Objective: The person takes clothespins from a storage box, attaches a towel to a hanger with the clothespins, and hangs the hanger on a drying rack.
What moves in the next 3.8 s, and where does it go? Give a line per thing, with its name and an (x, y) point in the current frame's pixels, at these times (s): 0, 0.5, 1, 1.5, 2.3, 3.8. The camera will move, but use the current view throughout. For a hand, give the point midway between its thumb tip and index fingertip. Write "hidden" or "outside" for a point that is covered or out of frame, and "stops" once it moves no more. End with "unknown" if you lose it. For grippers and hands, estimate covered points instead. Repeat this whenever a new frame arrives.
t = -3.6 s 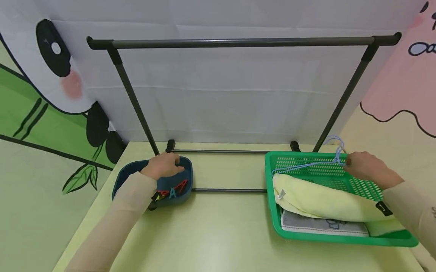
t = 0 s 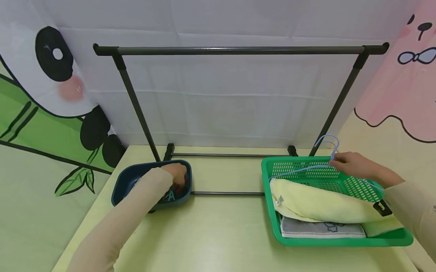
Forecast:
light blue wire hanger: (330, 164) (329, 161) (332, 157) (335, 155) (339, 150) (350, 133)
pale yellow towel: (327, 204) (326, 205) (327, 204) (327, 202) (330, 199) (337, 192)
red clothespin: (180, 188) (181, 182) (179, 181) (177, 180) (178, 180) (187, 166)
left hand: (176, 184) (176, 181) (175, 181) (172, 181) (172, 181) (180, 169)
right hand: (324, 166) (324, 162) (329, 157) (330, 154) (334, 149) (346, 131)

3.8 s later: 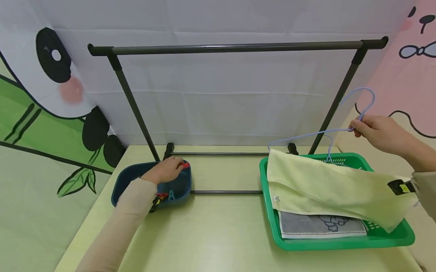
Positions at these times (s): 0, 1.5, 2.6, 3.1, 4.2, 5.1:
light blue wire hanger: (349, 130) (360, 99) (364, 81) (339, 98) (316, 119) (312, 122)
pale yellow towel: (336, 190) (337, 162) (336, 153) (321, 165) (304, 173) (302, 174)
red clothespin: (185, 165) (203, 152) (208, 149) (215, 148) (235, 144) (243, 146)
left hand: (178, 168) (196, 155) (201, 149) (209, 148) (227, 143) (237, 147)
right hand: (344, 128) (357, 93) (361, 76) (337, 94) (311, 116) (306, 119)

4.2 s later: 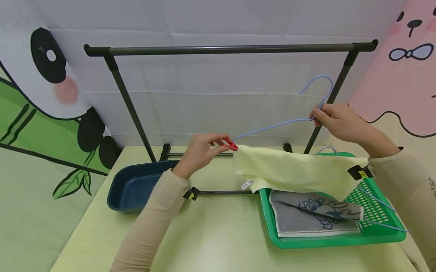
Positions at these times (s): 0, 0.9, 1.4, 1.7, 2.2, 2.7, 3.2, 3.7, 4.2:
red clothespin: (232, 144) (239, 146) (240, 148) (240, 147) (241, 148) (240, 149) (240, 142) stops
left hand: (224, 143) (234, 147) (236, 150) (236, 149) (238, 150) (238, 151) (237, 144) (234, 144) (207, 152)
right hand: (305, 117) (300, 119) (299, 118) (299, 118) (300, 117) (298, 117) (298, 118) (297, 121) (296, 121)

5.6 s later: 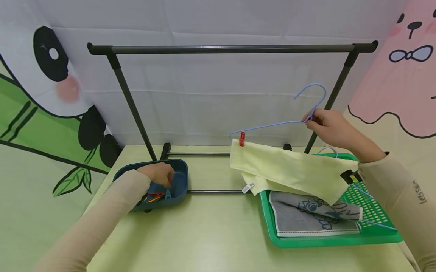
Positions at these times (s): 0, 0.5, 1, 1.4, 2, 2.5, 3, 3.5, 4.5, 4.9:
teal clothespin: (168, 195) (168, 195) (168, 195) (168, 195) (170, 193) (170, 188) (169, 186) (171, 182) (172, 170) (171, 170)
left hand: (166, 186) (165, 190) (163, 190) (165, 190) (169, 188) (169, 180) (169, 176) (170, 175) (168, 164) (169, 167)

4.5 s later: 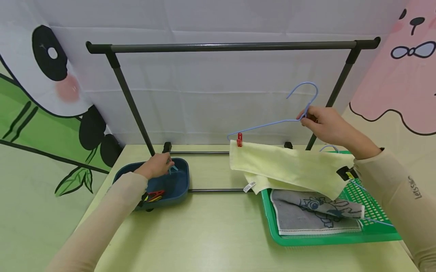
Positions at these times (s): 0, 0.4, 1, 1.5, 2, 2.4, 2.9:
teal clothespin: (172, 169) (171, 169) (175, 163) (183, 156) (195, 157) (205, 158) (216, 159)
left hand: (168, 164) (169, 166) (169, 165) (182, 158) (192, 158) (203, 158) (215, 161)

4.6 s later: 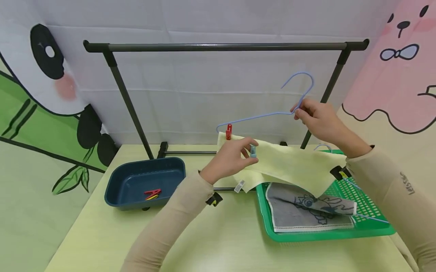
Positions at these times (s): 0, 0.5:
teal clothespin: (253, 152) (266, 151)
left hand: (251, 154) (264, 155)

